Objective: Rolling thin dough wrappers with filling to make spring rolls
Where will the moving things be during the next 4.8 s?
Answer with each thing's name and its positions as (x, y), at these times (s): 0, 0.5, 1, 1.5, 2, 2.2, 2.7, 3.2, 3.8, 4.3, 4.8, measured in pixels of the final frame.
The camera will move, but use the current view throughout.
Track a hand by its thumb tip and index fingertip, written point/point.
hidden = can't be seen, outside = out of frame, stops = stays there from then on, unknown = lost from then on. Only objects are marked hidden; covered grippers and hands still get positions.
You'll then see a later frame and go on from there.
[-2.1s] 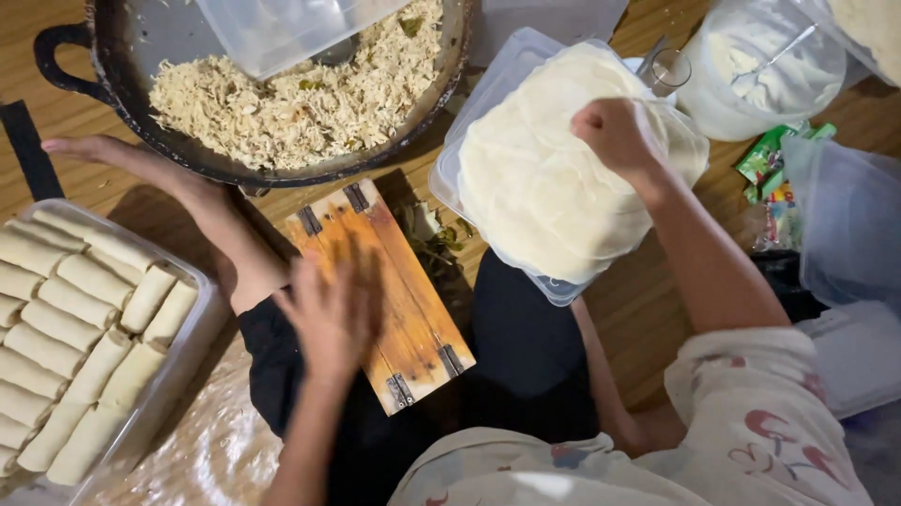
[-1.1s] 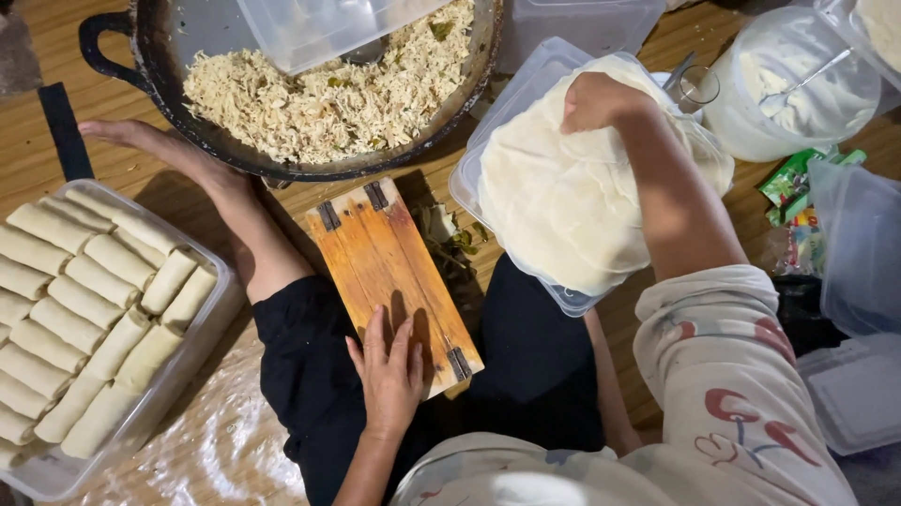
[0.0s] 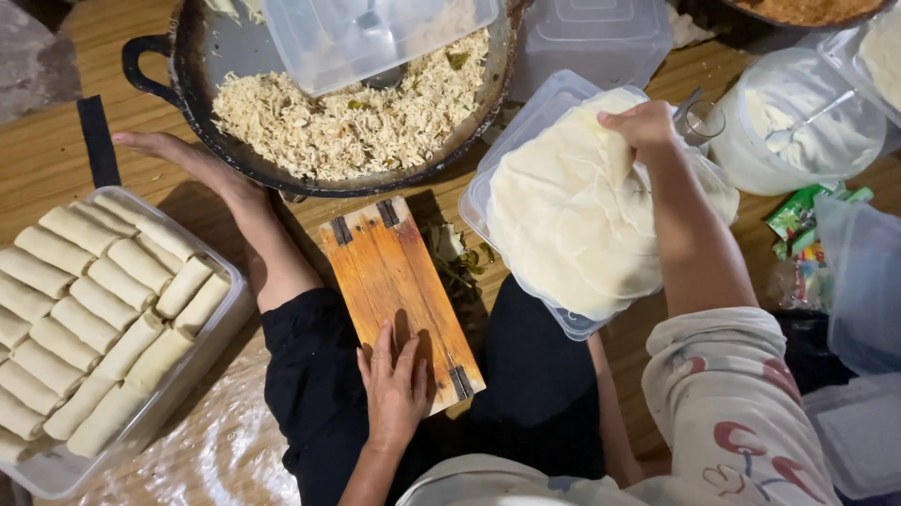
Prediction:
thin dough wrapper: (619, 148) (673, 141) (811, 118) (498, 213) (368, 409) (366, 378) (399, 403) (385, 358) (395, 353) (394, 275) (397, 310)
left hand: (422, 365)/(415, 340) (424, 367)/(416, 344) (446, 381)/(438, 356) (408, 326)/(454, 326) (316, 353)/(359, 346) (347, 381)/(361, 374) (344, 417)/(350, 394) (323, 380)/(328, 357) (344, 386)/(353, 374) (346, 294)/(359, 270) (376, 352)/(389, 333)
right hand: (607, 118)/(621, 128) (720, 108)/(741, 139) (862, 41)/(884, 54) (517, 172)/(519, 164) outside (399, 496)/(383, 481) (432, 364)/(422, 352) (419, 329)/(410, 317) (442, 328)/(423, 315) (440, 266)/(420, 249) (458, 329)/(437, 322)

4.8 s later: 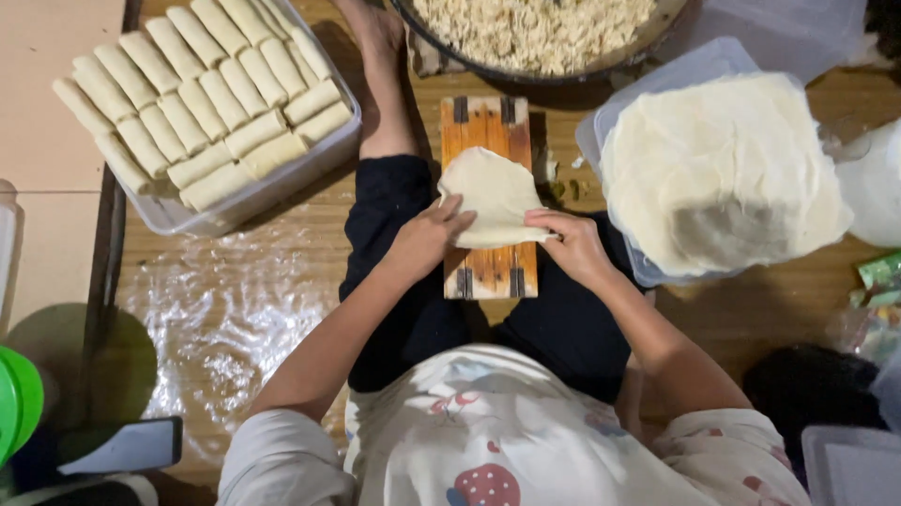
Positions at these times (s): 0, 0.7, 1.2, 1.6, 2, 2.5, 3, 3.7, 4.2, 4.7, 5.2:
thin dough wrapper: (490, 200) (530, 149) (484, 177) (485, 173) (465, 149) stops
pinch of shredded filling: hidden hidden hidden hidden hidden hidden hidden (488, 111) (469, 194) stops
left hand: (456, 230)/(475, 217) (493, 153)/(492, 137) (465, 222)/(476, 187) (465, 246)/(471, 193) (449, 219)/(437, 158) (434, 194)/(414, 143) (437, 194)/(418, 146) (433, 188)/(422, 160) (462, 205)/(459, 192) (458, 199)/(457, 197) (457, 193)/(455, 192)
right hand: (540, 237)/(525, 221) (569, 176)/(565, 157) (528, 226)/(512, 207) (519, 251)/(510, 211) (522, 124)/(520, 102) (494, 44)/(502, 35) (493, 50)/(500, 36) (495, 124)/(488, 100) (480, 201)/(468, 180) (479, 198)/(478, 191) (474, 196)/(471, 191)

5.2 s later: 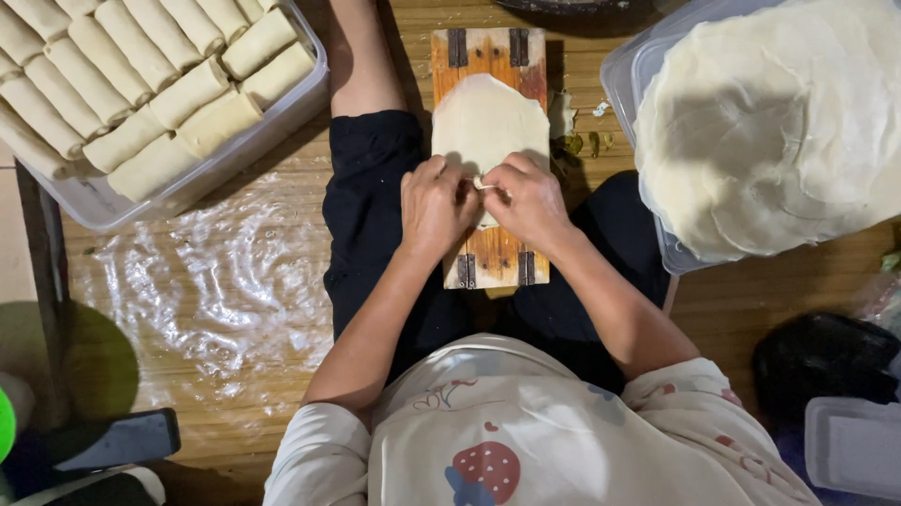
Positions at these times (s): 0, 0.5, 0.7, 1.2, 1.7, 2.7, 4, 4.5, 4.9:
left hand: (470, 186)/(466, 185) (464, 197)/(460, 188) (469, 209)/(467, 201) (462, 200)/(459, 196) (472, 191)/(474, 184) (477, 198)/(473, 183) (494, 225)/(491, 214) (477, 220)/(478, 187) (476, 185)/(471, 190)
right hand: (490, 189)/(487, 185) (496, 188)/(487, 185) (493, 195)/(485, 191) (488, 196)/(484, 200) (516, 186)/(509, 182) (498, 189)/(495, 182) (520, 203)/(511, 191) (513, 202)/(512, 197) (521, 185)/(517, 180)

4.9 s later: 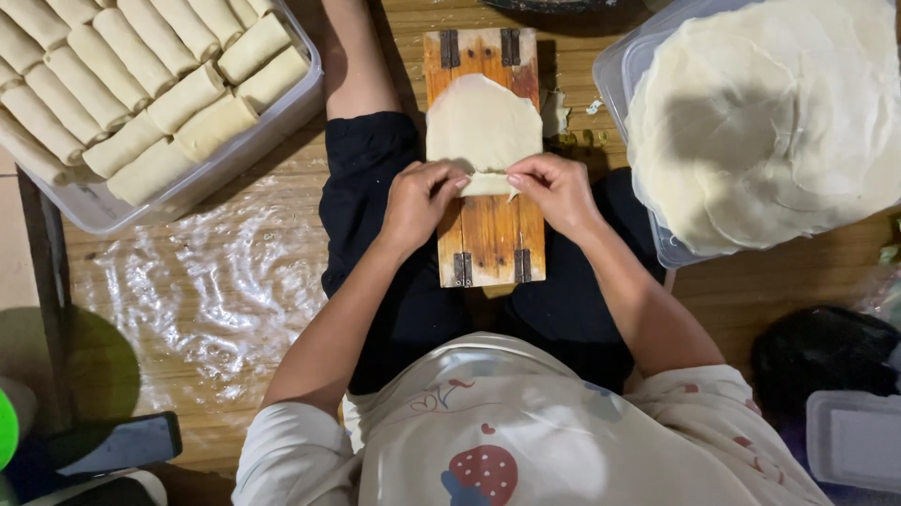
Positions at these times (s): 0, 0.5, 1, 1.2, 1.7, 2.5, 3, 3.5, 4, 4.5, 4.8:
thin dough wrapper: (483, 138) (484, 135) (483, 137) (480, 139) (466, 140) (461, 147) (457, 134) (447, 134) (452, 142) stops
left hand: (467, 183)/(463, 189) (451, 174)/(459, 155) (511, 226)/(503, 179) (513, 221)/(516, 182) (497, 208)/(506, 177) (490, 214)/(482, 177) (455, 199)/(407, 164) (419, 188)/(411, 190) (454, 196)/(450, 186) (458, 196)/(453, 186) (471, 200)/(453, 172)
right hand: (513, 183)/(509, 178) (512, 183)/(511, 165) (513, 178)/(513, 162) (534, 177)/(537, 153) (510, 248)/(530, 209) (515, 259)/(533, 216) (494, 197)/(493, 183) (433, 194)/(437, 195) (435, 143)/(441, 115) (442, 143)/(445, 118) (456, 135)/(464, 115)

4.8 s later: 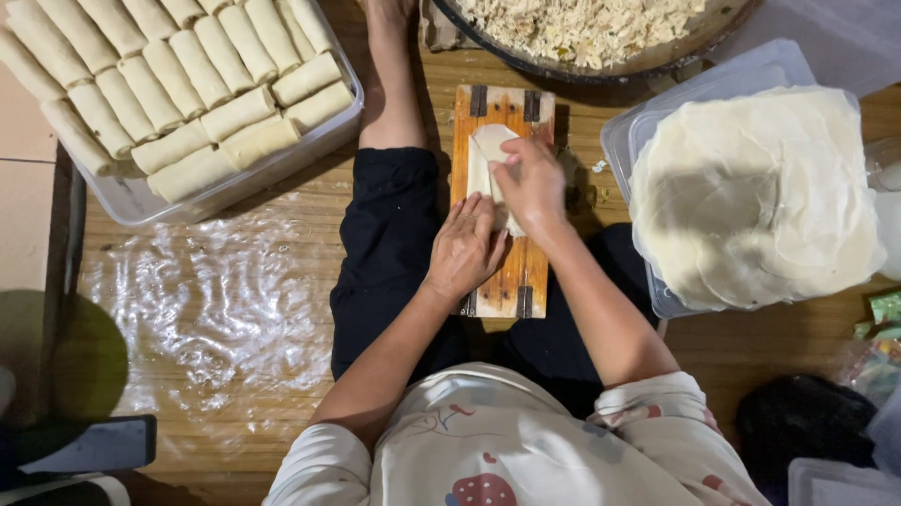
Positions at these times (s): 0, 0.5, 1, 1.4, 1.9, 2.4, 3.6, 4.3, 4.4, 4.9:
thin dough wrapper: (491, 177) (505, 176) (502, 174) (511, 168) (507, 173) (510, 174) (511, 171) (511, 168) (508, 168) (505, 179)
left hand: (504, 231)/(492, 203) (504, 230)/(491, 195) (505, 223)/(503, 214) (509, 234)/(495, 196) (490, 210)/(491, 208) (511, 227)/(506, 200) (500, 195)/(503, 182) (496, 205)/(486, 174) (490, 194)/(486, 179) (492, 204)/(487, 206)
right hand: (494, 171)/(503, 155) (520, 236)/(525, 215) (512, 232)/(517, 219) (530, 206)/(529, 197) (500, 169)/(507, 172) (525, 174)/(529, 164) (537, 205)/(532, 196) (529, 182)/(532, 177) (515, 173)/(521, 169) (505, 174)/(510, 175)

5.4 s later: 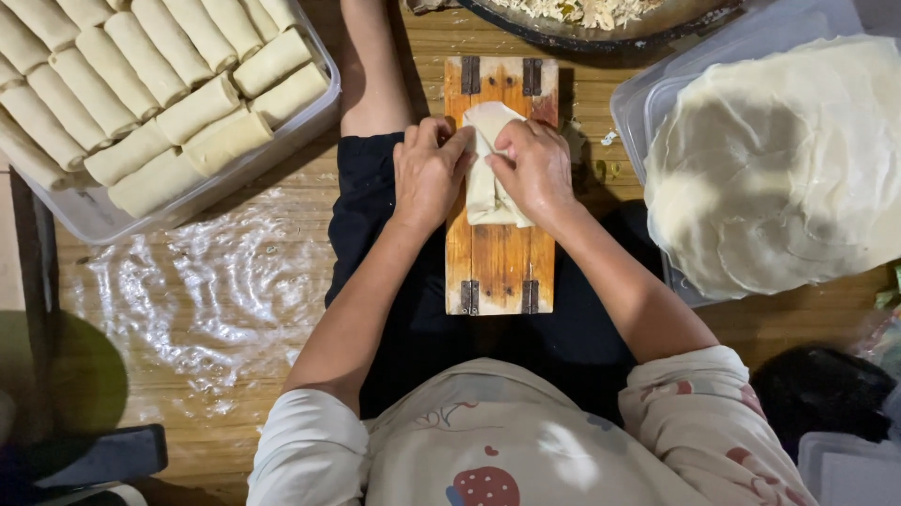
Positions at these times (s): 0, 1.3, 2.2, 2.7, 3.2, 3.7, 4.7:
thin dough wrapper: (493, 169) (495, 155) (499, 134) (505, 107) (502, 143) (488, 174) (479, 231)
left hand: (471, 158)/(473, 136) (483, 183)/(484, 173) (487, 173)/(494, 137) (492, 112)/(486, 94) (486, 126)/(483, 116) (475, 191)/(479, 142) (465, 230)/(461, 198)
right hand: (495, 158)/(501, 152) (522, 185)/(518, 172) (515, 170)/(519, 136) (516, 106)/(515, 97) (522, 128)/(518, 116) (491, 195)/(495, 150) (479, 244)/(485, 217)

